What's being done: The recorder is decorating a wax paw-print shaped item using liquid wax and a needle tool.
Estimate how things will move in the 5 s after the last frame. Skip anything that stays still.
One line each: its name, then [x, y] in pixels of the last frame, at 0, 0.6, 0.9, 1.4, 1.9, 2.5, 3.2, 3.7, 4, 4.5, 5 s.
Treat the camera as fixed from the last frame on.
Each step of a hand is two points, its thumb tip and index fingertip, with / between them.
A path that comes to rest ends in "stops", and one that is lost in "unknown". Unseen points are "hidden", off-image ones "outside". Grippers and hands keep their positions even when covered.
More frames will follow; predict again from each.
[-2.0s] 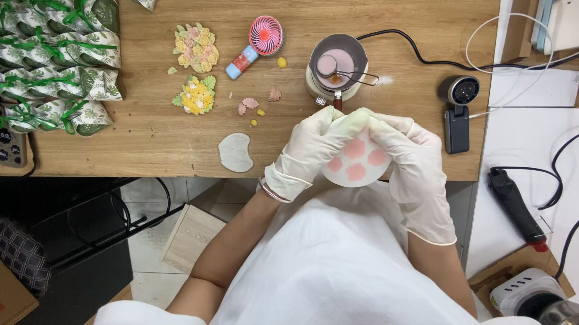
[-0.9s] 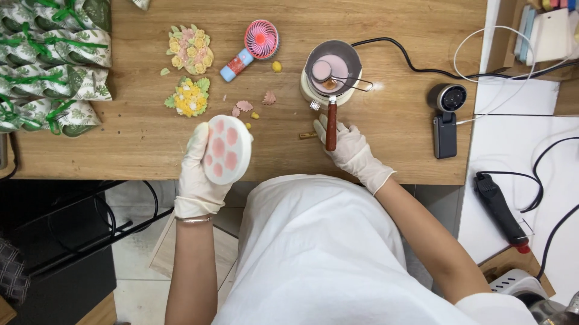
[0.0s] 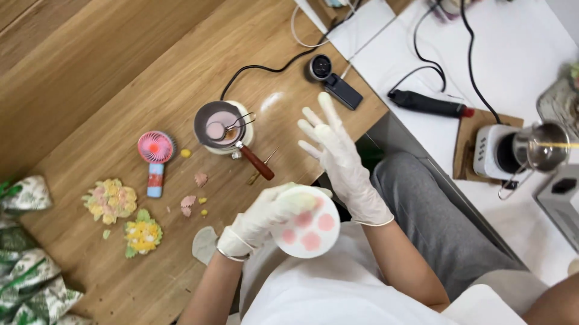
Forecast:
round white silicone mold with pink wax flowers: [306, 222] [363, 234] [383, 243] [351, 245] [324, 247] [267, 278] [203, 269] [232, 262] [244, 286] outside outside
left hand: [306, 202]/[317, 198] [368, 215]/[372, 214] [386, 228]/[392, 223] [351, 227]/[354, 222] [329, 228]/[337, 226] [281, 260]/[287, 262] [221, 239]/[229, 246] [244, 239]/[247, 246] [266, 270]/[268, 273] outside outside
right hand: [326, 130]/[326, 99] [362, 146]/[382, 115] [390, 151]/[391, 129] [405, 173]/[397, 167] [410, 221]/[393, 210] [358, 307]/[348, 292] [341, 108]/[358, 79] [311, 180]/[328, 166] [299, 324]/[303, 309] outside outside

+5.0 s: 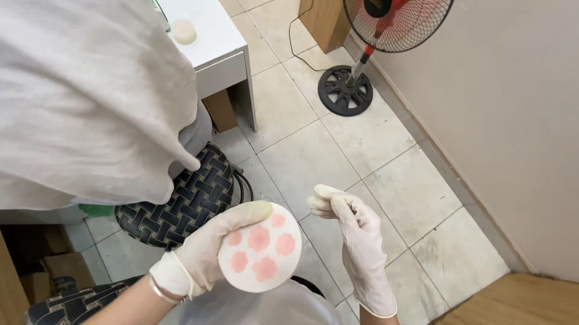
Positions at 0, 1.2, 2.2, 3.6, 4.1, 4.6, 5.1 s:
round white silicone mold with pink wax flowers: [260, 246] [304, 44] [325, 34] [340, 24] [208, 8] [128, 32] [124, 14]
left hand: [259, 209]/[279, 218] [297, 26]/[305, 35] [322, 17]/[328, 26] [337, 10]/[347, 18] outside/[208, 4] [105, 31]/[123, 35] [107, 20]/[123, 23]
right hand: [336, 201]/[322, 194] [448, 18]/[448, 17] [488, 43]/[485, 49] unknown

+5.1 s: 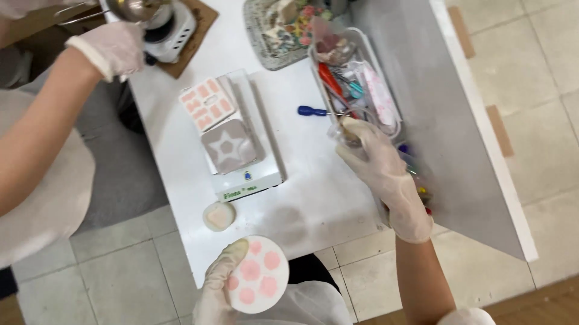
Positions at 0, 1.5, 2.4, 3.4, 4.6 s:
round white silicone mold with pink wax flowers: [254, 274] [248, 294] outside outside outside
left hand: [247, 242]/[262, 235] [220, 287]/[234, 270] outside outside outside
right hand: [339, 146]/[347, 125] [268, 239]/[261, 225] outside outside outside

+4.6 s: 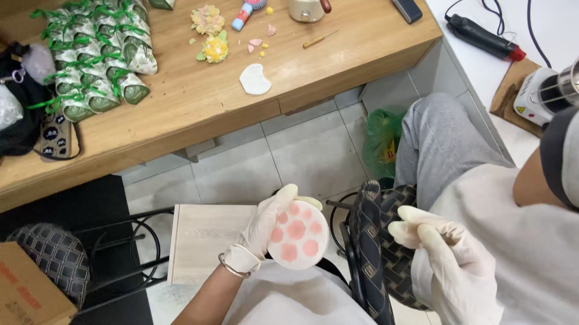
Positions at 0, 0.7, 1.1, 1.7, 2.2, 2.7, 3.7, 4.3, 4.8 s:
round white silicone mold with pink wax flowers: [296, 234] [239, 98] [246, 57] outside outside outside outside stops
needle tool with wooden handle: [318, 40] [318, 40] [333, 9] outside outside outside outside outside outside
left hand: [290, 187]/[312, 206] [229, 64]/[253, 82] [232, 38]/[250, 43] outside outside outside outside stops
right hand: [425, 230]/[411, 218] [320, 72]/[327, 63] [324, 57]/[324, 47] outside outside outside outside outside outside

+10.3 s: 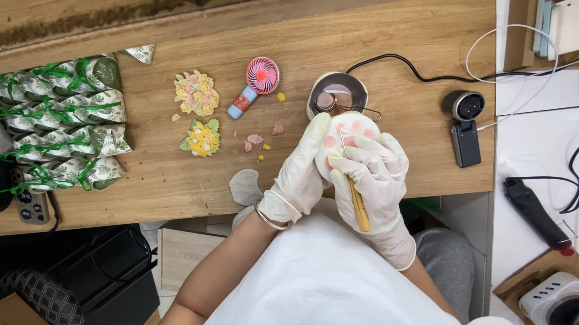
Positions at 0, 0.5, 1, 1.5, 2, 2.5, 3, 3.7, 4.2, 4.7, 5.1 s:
round white silicone mold with pink wax flowers: [348, 147] [351, 143] [354, 144] [356, 145] [362, 142] [355, 133] [354, 135] [353, 135] [350, 150] [332, 160] [329, 164]
needle tool with wooden handle: [355, 190] [349, 187] [345, 187] [338, 186] [338, 187] [335, 189] [330, 191] [331, 191] [366, 152] [405, 106] [392, 86]
left hand: [315, 121]/[343, 117] [313, 122]/[343, 118] [314, 124]/[350, 121] [314, 126]/[344, 128] [318, 133]/[344, 128] [324, 114]/[352, 99] [316, 110]/[360, 109] [315, 106]/[347, 96] [317, 111]/[365, 121] [315, 130]/[338, 129] [314, 141]/[338, 137]
right hand: [334, 169]/[335, 161] [329, 162]/[337, 163] [324, 159]/[334, 162] [323, 156]/[330, 156] [329, 156]/[333, 155] [320, 163]/[330, 156] [319, 174]/[325, 161] [318, 169]/[325, 161] [348, 143]/[349, 136] [395, 94]/[396, 100] [393, 63]/[390, 74]

